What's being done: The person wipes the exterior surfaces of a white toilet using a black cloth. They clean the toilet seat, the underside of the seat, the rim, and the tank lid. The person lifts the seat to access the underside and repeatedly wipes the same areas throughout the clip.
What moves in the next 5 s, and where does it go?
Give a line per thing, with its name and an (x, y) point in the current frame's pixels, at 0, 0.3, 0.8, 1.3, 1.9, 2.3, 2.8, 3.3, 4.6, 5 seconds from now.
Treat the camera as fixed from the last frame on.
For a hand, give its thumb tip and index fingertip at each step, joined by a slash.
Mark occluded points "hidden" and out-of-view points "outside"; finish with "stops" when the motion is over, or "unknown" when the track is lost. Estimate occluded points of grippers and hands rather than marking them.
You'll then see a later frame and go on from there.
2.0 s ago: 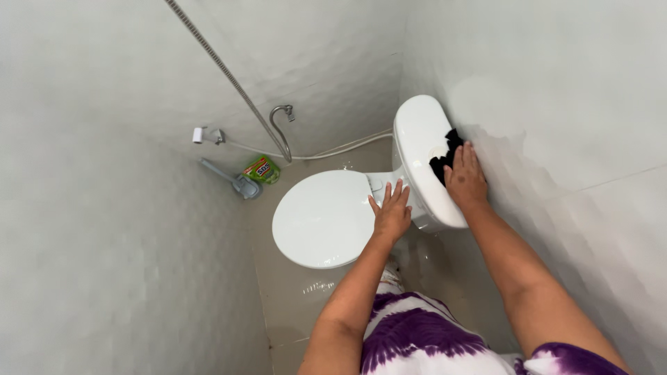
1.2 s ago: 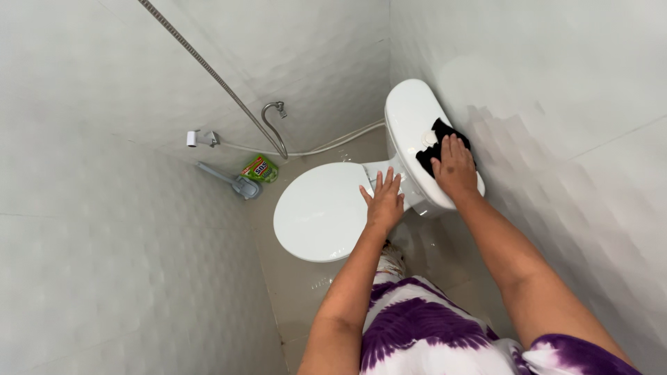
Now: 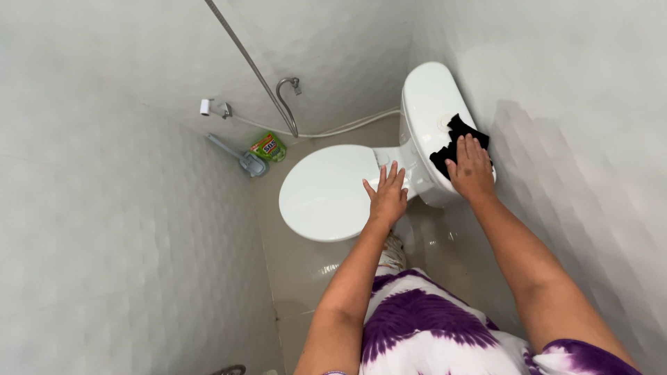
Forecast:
black cloth: (459, 144) (455, 165) (462, 137) (457, 138) (459, 141) (470, 175) (472, 176) (474, 177) (472, 166) (450, 133)
left hand: (404, 191)/(402, 170) (402, 205)/(399, 184) (383, 170)/(387, 150) (419, 118)/(431, 102) (418, 120)/(431, 103) (409, 128)/(431, 102) (410, 129)/(432, 101) (410, 127)/(431, 100) (411, 123)/(439, 105) (408, 126)/(438, 106)
right hand: (448, 161)/(462, 138) (444, 186)/(456, 159) (446, 149)/(469, 132) (446, 140)/(468, 128) (451, 136)/(474, 131) (459, 165)/(484, 169) (460, 166)/(484, 170) (463, 171)/(486, 172) (456, 155)/(480, 162) (463, 134)/(475, 134)

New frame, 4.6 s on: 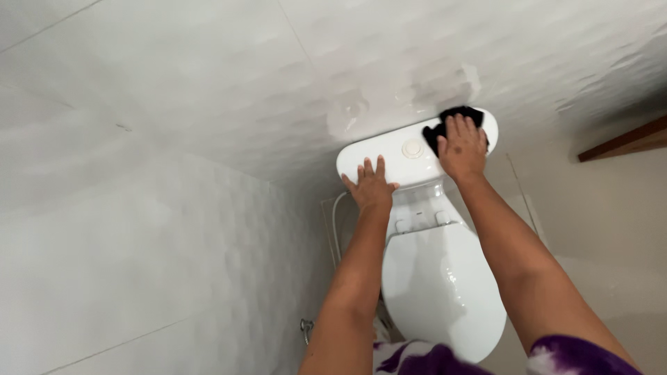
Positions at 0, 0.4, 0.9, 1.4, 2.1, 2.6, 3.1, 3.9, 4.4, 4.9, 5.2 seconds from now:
black cloth: (453, 128) (416, 147) (421, 144) (372, 166) (471, 142) (441, 158) (375, 177) (441, 146) (430, 161) (375, 171) (406, 170)
left hand: (397, 186)/(380, 157) (400, 188)/(381, 158) (427, 161)/(425, 138) (378, 181)/(372, 159) (481, 167)/(486, 135) (446, 186)/(455, 156) (379, 192)/(373, 167) (448, 152)/(448, 126) (432, 183)/(442, 158) (381, 181)/(368, 158) (411, 191)/(414, 162)
right hand: (440, 143)/(449, 122) (424, 133)/(417, 126) (529, 167)/(511, 160) (518, 191)/(526, 176) (519, 180)/(544, 156) (503, 191)/(523, 167) (491, 190)/(508, 165) (521, 173)/(544, 154) (502, 190)/(522, 169) (501, 203)/(523, 181) (507, 203)/(530, 182)

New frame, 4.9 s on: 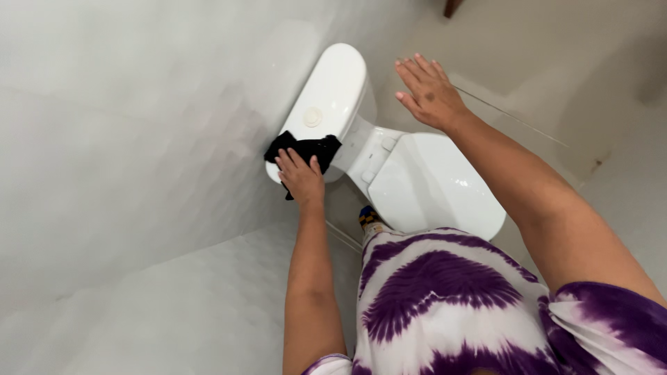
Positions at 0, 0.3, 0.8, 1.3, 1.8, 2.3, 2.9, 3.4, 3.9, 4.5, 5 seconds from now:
black cloth: (303, 154) (323, 133) (341, 92) (322, 138) (309, 144) (304, 147) (297, 153) (305, 162) (317, 139) (309, 149) (337, 97)
left hand: (314, 158)/(289, 150) (341, 144)/(323, 123) (363, 107)/(347, 80) (339, 152)/(325, 129) (314, 145)/(295, 134) (309, 148)/(290, 140) (299, 149)/(280, 146) (315, 165)/(293, 160) (320, 141)/(307, 123) (310, 153)/(296, 134) (345, 102)/(336, 77)
right hand: (398, 97)/(399, 67) (402, 92)/(404, 63) (403, 93)/(405, 62) (395, 101)/(394, 70) (382, 93)/(380, 65) (378, 100)/(376, 73) (375, 98)/(373, 70) (379, 107)/(374, 80) (379, 97)/(379, 70) (383, 94)/(387, 66) (404, 89)/(414, 61)

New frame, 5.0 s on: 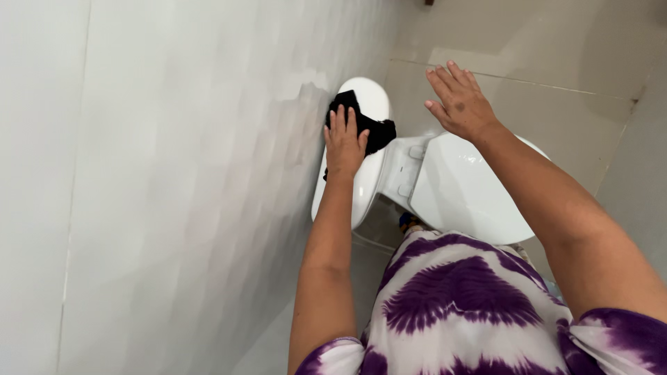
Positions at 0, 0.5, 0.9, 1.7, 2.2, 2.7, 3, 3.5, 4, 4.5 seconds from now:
black cloth: (356, 128) (360, 125) (367, 100) (357, 181) (347, 183) (346, 191) (343, 187) (344, 178) (368, 100) (363, 97)
left hand: (366, 131)/(350, 109) (380, 131)/(360, 109) (392, 105)/(371, 81) (375, 192)/(358, 175) (352, 180)/(329, 176) (351, 190)/(329, 189) (347, 181)/(324, 183) (329, 184)/(316, 177) (368, 173)/(322, 199) (375, 171)/(322, 196)
right hand: (428, 104)/(430, 73) (429, 103)/(430, 70) (451, 99)/(454, 67) (432, 129)/(421, 101) (414, 133)/(403, 107) (406, 139)/(390, 116) (406, 136)/(388, 114) (360, 189)/(337, 184) (360, 115)/(345, 100) (358, 112)/(341, 104)

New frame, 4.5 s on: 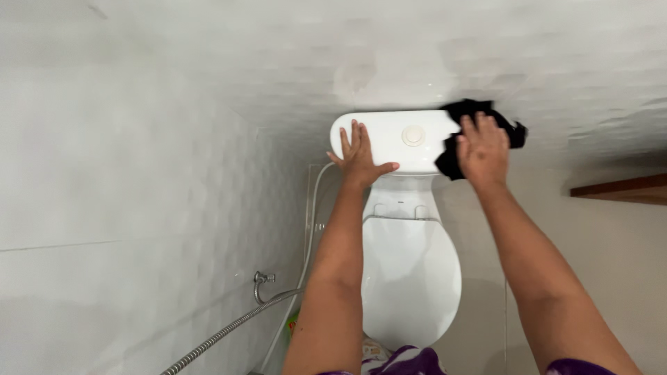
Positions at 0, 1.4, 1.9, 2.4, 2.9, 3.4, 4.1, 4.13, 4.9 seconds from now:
black cloth: (478, 136) (437, 127) (430, 137) (383, 142) (349, 140) (412, 123) (409, 144) (405, 145) (355, 132)
left hand: (401, 171)/(360, 124) (394, 162)/(345, 152) (403, 234)/(363, 249) (406, 222)/(367, 238) (395, 203)/(362, 226) (456, 218)/(417, 240) (463, 226)/(426, 243) (459, 225)/(422, 242) (423, 209)/(390, 225)
right hand: (461, 136)/(466, 116) (426, 146)/(414, 118) (445, 171)/(421, 157) (391, 170)/(363, 159) (345, 161)/(323, 149) (420, 136)/(399, 115) (438, 169)/(411, 169) (433, 169)/(406, 169) (365, 155)/(340, 134)

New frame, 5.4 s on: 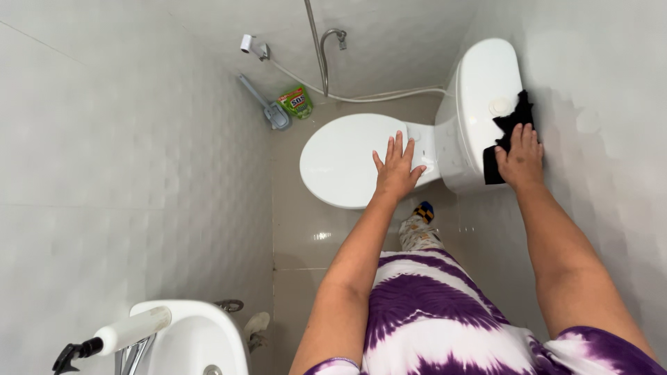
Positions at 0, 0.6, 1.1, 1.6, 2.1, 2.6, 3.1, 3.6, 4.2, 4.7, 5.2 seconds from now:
black cloth: (511, 138) (493, 123) (485, 73) (503, 88) (510, 145) (489, 117) (484, 73) (506, 104) (499, 133) (484, 72) (480, 70)
left hand: (424, 169)/(411, 141) (423, 162)/(406, 130) (428, 122)/(412, 95) (427, 138)/(412, 111) (424, 177)/(414, 147) (422, 157)/(409, 128) (420, 127)/(404, 102) (426, 153)/(413, 125) (420, 173)/(408, 142) (415, 137)/(400, 112) (415, 134)/(400, 111)
right hand: (497, 149)/(520, 125) (466, 157)/(470, 127) (455, 91)/(465, 63) (488, 102)/(503, 80) (476, 174)/(499, 143) (464, 151)/(467, 119) (456, 90)/(464, 61) (490, 114)/(513, 91) (468, 166)/(478, 132) (455, 99)/(458, 68) (451, 86)/(459, 82)

